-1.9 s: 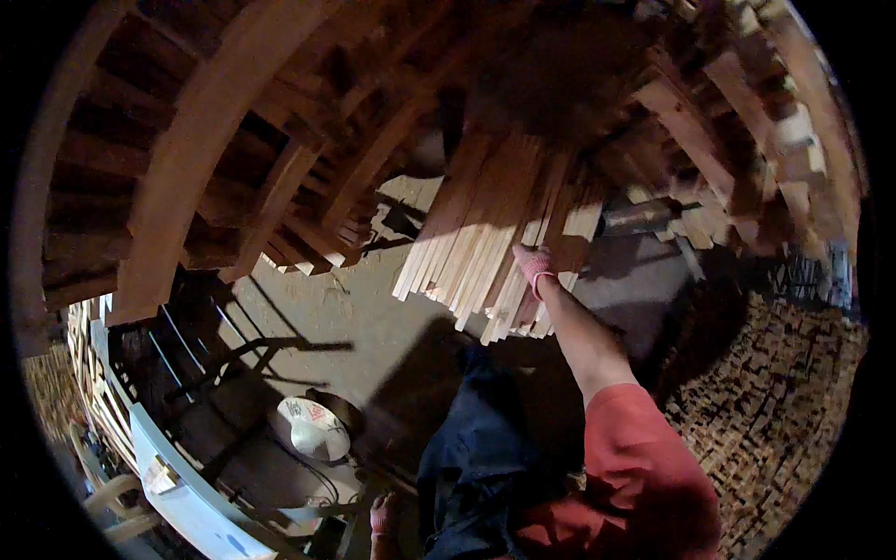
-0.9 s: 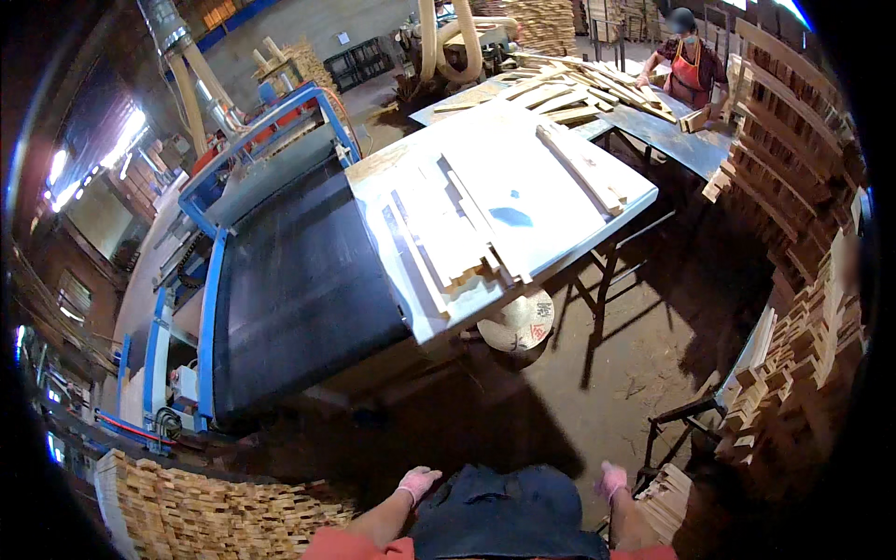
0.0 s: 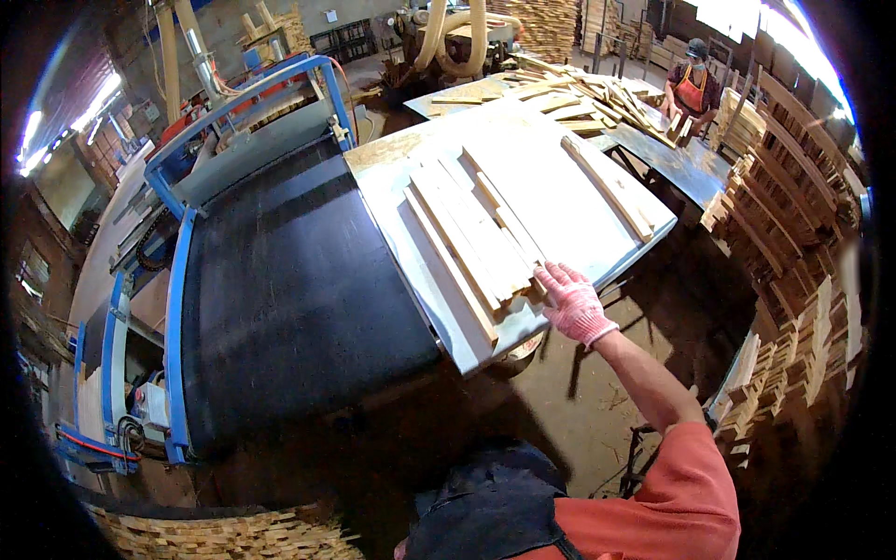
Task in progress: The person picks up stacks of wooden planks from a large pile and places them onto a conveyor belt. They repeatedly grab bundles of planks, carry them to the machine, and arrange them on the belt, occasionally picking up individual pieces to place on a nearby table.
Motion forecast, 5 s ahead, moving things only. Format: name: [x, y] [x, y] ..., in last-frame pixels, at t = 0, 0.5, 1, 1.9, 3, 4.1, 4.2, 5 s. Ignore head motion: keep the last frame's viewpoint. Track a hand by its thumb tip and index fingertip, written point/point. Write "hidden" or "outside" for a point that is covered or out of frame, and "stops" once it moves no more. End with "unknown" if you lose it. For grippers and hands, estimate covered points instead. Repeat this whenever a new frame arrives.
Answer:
left hand: [417, 531]/[417, 533] [418, 421]/[410, 407] [460, 392]/[452, 381] unknown
right hand: [543, 311]/[534, 272] [528, 273]/[514, 251] [537, 272]/[531, 240] outside unknown

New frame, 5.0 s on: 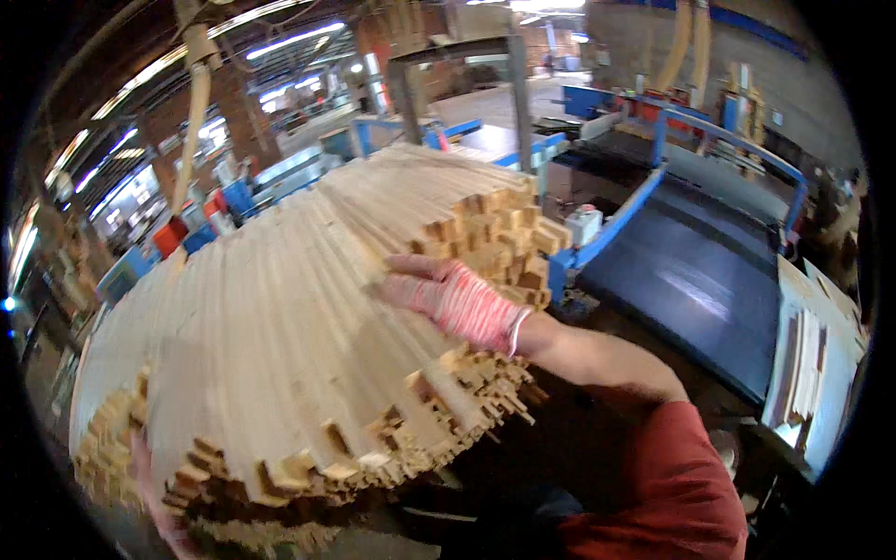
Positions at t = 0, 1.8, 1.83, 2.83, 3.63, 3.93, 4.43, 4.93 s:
wide bundle of pale wooden slats: [266, 350] [393, 291] [419, 291] [734, 313] [674, 265] [676, 265] [663, 262] [663, 262]
left hand: [141, 445]/[132, 408] [242, 486]/[183, 420] [251, 484]/[190, 412] [690, 320]/[675, 284] [636, 275]/[633, 253] [646, 271]/[638, 249] [611, 382]/[599, 377] [350, 509]/[318, 504]
right hand: [394, 296]/[389, 268] [546, 397]/[560, 290] [563, 395]/[578, 287] [761, 370]/[768, 356] [690, 293]/[708, 307] [696, 290]/[710, 306] [687, 365]/[685, 353] [599, 403]/[578, 384]

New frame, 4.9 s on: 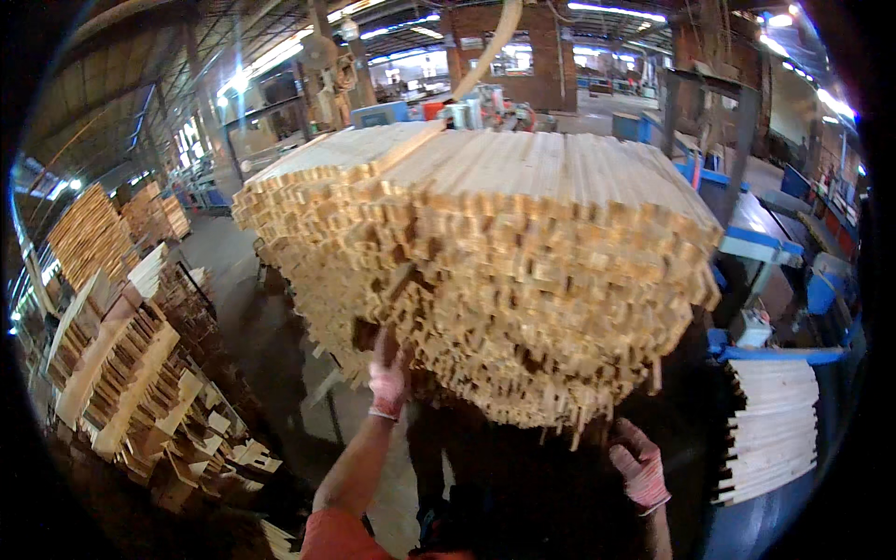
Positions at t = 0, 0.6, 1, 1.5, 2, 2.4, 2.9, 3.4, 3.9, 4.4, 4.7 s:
wide bundle of knotty wooden slats: [469, 162] [469, 162] [345, 150] [352, 150] [368, 148] [360, 156] [314, 196] [353, 202] [340, 209] [346, 195] [438, 214]
left hand: [401, 346]/[387, 327] [302, 188]/[289, 176] [297, 188]/[284, 179] [307, 183]/[298, 176] [317, 179]/[318, 171] [302, 188]/[304, 177] [231, 204]/[247, 206] [281, 184]/[300, 186] [267, 210]/[284, 192] [260, 224]/[267, 195] [307, 236]/[317, 200]
right hand: [612, 452]/[619, 425] [370, 202]/[388, 164] [359, 178]/[393, 152] [353, 184]/[389, 161] [398, 158]/[419, 154] [407, 170]/[423, 161] [353, 195]/[388, 188] [379, 190]/[404, 190] [347, 211]/[393, 190] [348, 242]/[410, 206] [406, 343]/[521, 311]

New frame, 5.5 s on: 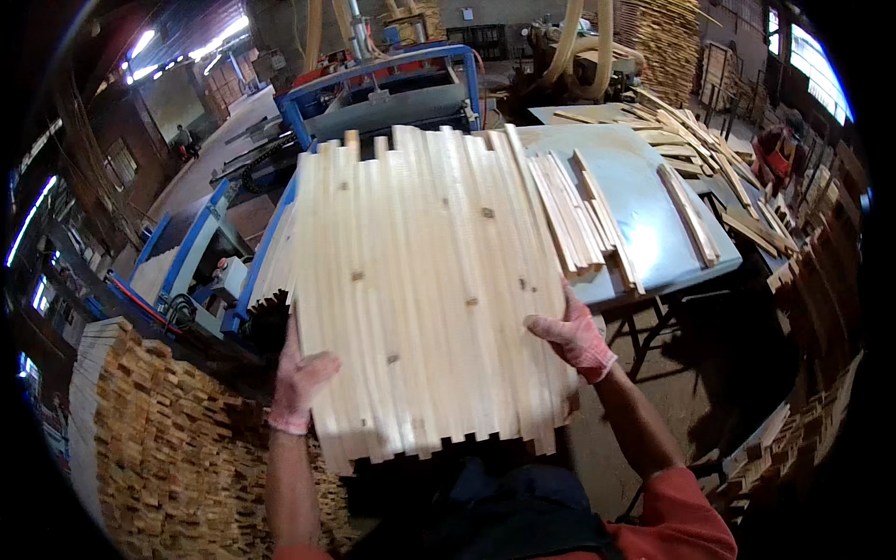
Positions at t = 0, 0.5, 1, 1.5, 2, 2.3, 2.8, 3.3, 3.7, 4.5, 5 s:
wide bundle of knotty wooden slats: [427, 294] [440, 245] [442, 230] [448, 227] [435, 215] stops
long thin wooden slat: [536, 218] [536, 218] [536, 218] [536, 218] [534, 228] [534, 225] [507, 231] [485, 208] [478, 138] hidden hidden
left hand: [333, 359]/[304, 296] [401, 274]/[390, 257] [400, 270]/[381, 259] [394, 273]/[384, 260] [311, 282]/[304, 276] [259, 289]/[241, 278] [249, 275]/[242, 264] [223, 270]/[216, 268] [399, 241]/[399, 232] [592, 217]/[580, 206] [596, 217]/[582, 204]
right hand: [530, 322]/[542, 274] [515, 264]/[543, 249] [501, 241]/[519, 229] [483, 240]/[500, 237] [534, 239]/[539, 218] [545, 238]/[541, 215] [515, 216]/[509, 228] [488, 241]/[502, 227] [605, 258]/[615, 228] [609, 259]/[601, 239] [604, 266]/[601, 239]

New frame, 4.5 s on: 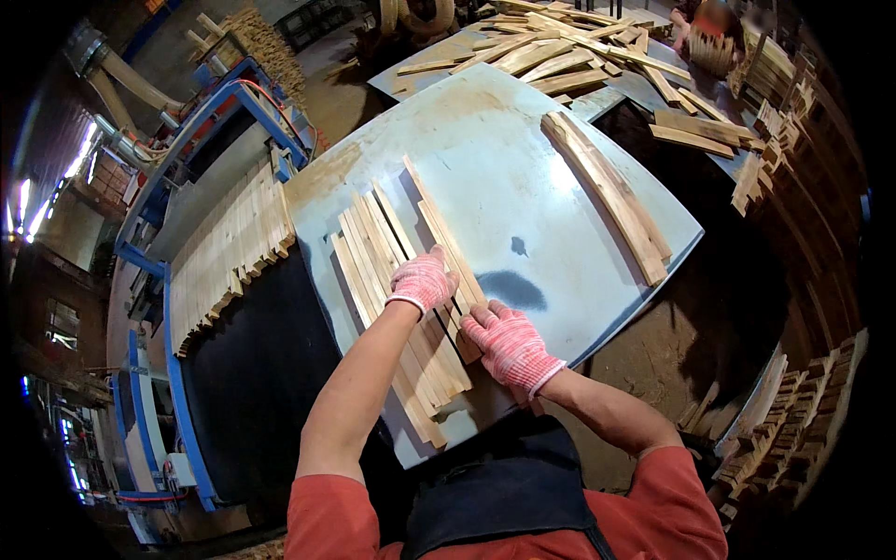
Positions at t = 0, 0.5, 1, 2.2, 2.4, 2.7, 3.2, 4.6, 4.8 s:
narrow bundle of wooden slats: [402, 311] [402, 311] [402, 311] [407, 305] [408, 303] [410, 303] [414, 297] [417, 317] [417, 317]
short pale wooden slat: [448, 301] [444, 303] [363, 282] hidden hidden hidden hidden hidden hidden
wooden slat with a knot and white blemish: hidden hidden hidden hidden hidden hidden hidden [519, 443] [575, 476]
left hand: [451, 274]/[433, 255] [456, 271]/[433, 254] [336, 243]/[331, 234] [369, 310]/[360, 309] [368, 310]/[356, 306] [373, 309]/[352, 303] [376, 310]/[364, 305] [445, 480]/[456, 477] [487, 512]/[496, 507]
right hand: [486, 347]/[467, 320] [485, 355]/[468, 318] [488, 328]/[503, 287] [452, 307]/[455, 293] [447, 277]/[459, 260] [428, 268]/[453, 267] [435, 263]/[460, 266] [505, 461]/[497, 440] [570, 488]/[560, 469]

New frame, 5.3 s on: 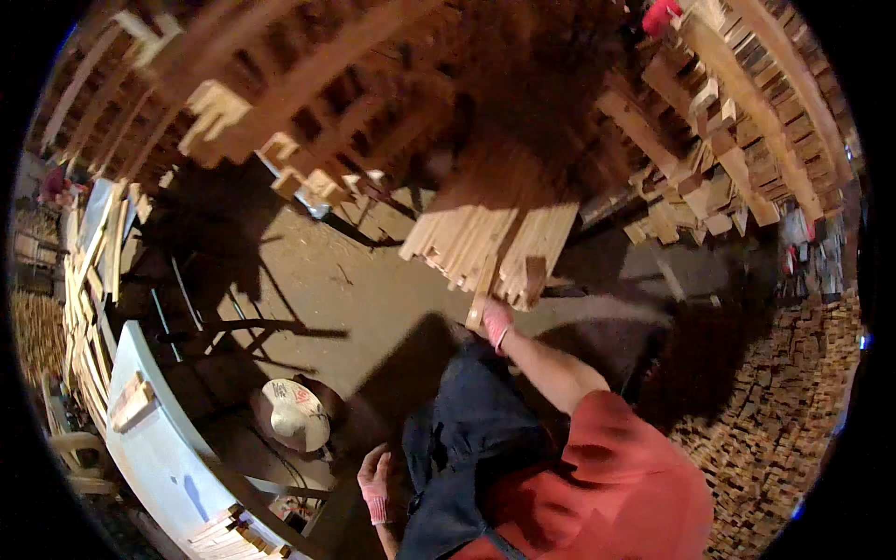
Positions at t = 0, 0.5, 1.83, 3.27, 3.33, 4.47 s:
narrow bundle of wooden slats: [235, 539] [235, 539] [235, 539] [233, 548] [232, 551] outside
wooden slat with a knot and white blemish: [486, 280] [529, 253] hidden hidden hidden hidden
plain wooden slat: hidden hidden [477, 267] [219, 519] hidden hidden
left hand: [387, 454]/[386, 447] [412, 410]/[414, 409] [411, 421]/[412, 417] outside [255, 559]/outside outside
right hand: [478, 292]/[470, 294] [525, 254]/[522, 257] [456, 280]/[457, 286] [214, 530]/[209, 506] [216, 532]/[210, 507] outside

